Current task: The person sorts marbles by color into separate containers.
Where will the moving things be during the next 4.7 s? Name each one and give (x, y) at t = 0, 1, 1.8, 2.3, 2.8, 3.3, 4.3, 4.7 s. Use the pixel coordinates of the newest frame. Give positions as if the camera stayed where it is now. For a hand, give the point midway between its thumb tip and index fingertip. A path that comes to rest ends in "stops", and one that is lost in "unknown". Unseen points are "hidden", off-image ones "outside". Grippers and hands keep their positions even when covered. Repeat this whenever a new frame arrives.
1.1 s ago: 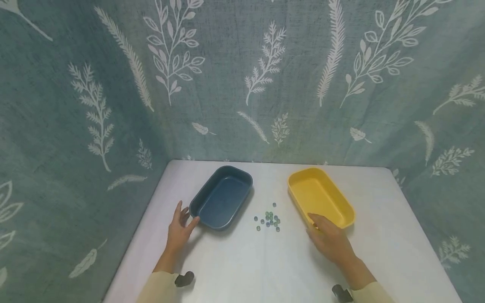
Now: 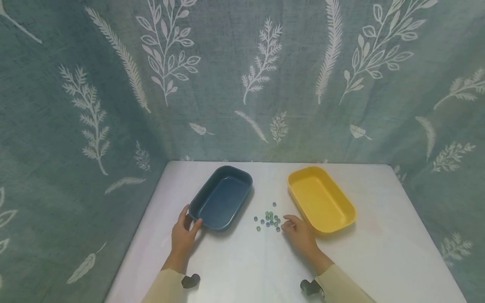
blue glass marble: (278, 229) (277, 228) (273, 219) (265, 209) (254, 199) (245, 191) (219, 192) (219, 192)
right hand: (277, 220) (270, 228) (268, 219) (261, 208) (251, 198) (245, 190) stops

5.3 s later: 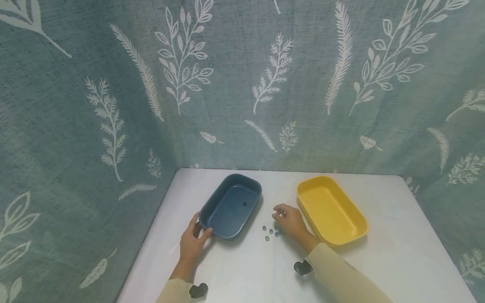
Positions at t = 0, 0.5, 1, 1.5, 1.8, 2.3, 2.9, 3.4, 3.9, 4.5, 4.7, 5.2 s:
blue glass marble: hidden hidden (285, 225) (284, 226) (283, 225) (284, 225) (276, 221) (266, 214) (259, 210) (250, 209) (248, 208) (237, 209)
right hand: (267, 211) (277, 215) (278, 221) (276, 225) (275, 224) (277, 221) (268, 217) (259, 210) (252, 206) (245, 204) stops

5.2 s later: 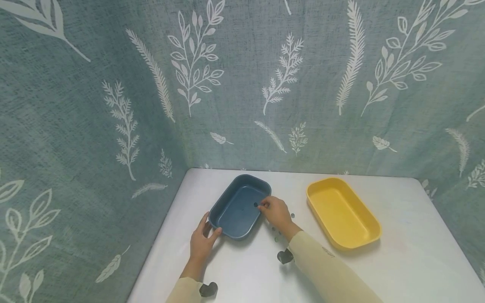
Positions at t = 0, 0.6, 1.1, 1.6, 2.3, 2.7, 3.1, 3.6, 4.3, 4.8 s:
blue glass marble: (290, 234) (290, 234) (290, 234) (290, 234) (290, 234) (290, 233) (290, 233) (290, 233) (289, 227) (283, 223)
right hand: (253, 205) (259, 208) (271, 214) (277, 227) (279, 232) (281, 231) (282, 233) (281, 233) (280, 228) (275, 221)

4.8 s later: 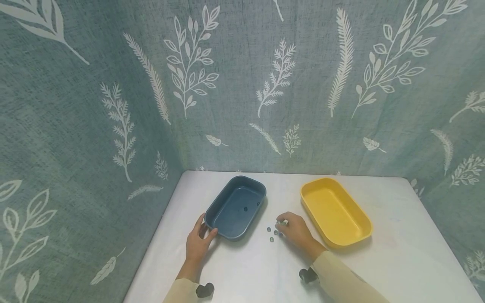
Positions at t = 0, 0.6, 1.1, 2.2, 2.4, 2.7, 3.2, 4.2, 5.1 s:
blue glass marble: (277, 222) (269, 218) (263, 212) (254, 210) stops
right hand: (270, 221) (262, 215) (256, 210) (247, 207) (247, 207) (248, 208) (257, 213) (274, 231) (273, 233)

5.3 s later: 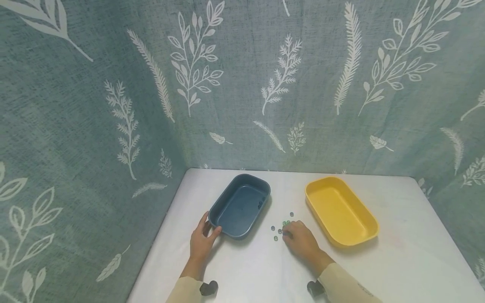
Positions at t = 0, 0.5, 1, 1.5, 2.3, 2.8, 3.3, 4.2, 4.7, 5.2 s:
blue glass marble: (284, 233) (283, 233) (283, 231) (278, 224) (269, 213) (262, 212) (258, 213) (250, 212) (235, 227) (235, 227)
right hand: (276, 232) (275, 232) (275, 228) (270, 221) (261, 210) (255, 209) (252, 209) (249, 210) (252, 211) (270, 210)

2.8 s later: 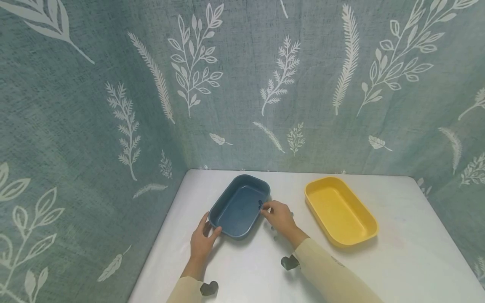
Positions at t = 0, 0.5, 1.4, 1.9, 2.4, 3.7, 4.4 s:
blue glass marble: (261, 210) (257, 211) (249, 209) (233, 223) stops
right hand: (255, 209) (252, 210) (249, 210) (252, 211) (270, 210) (285, 210) (285, 210)

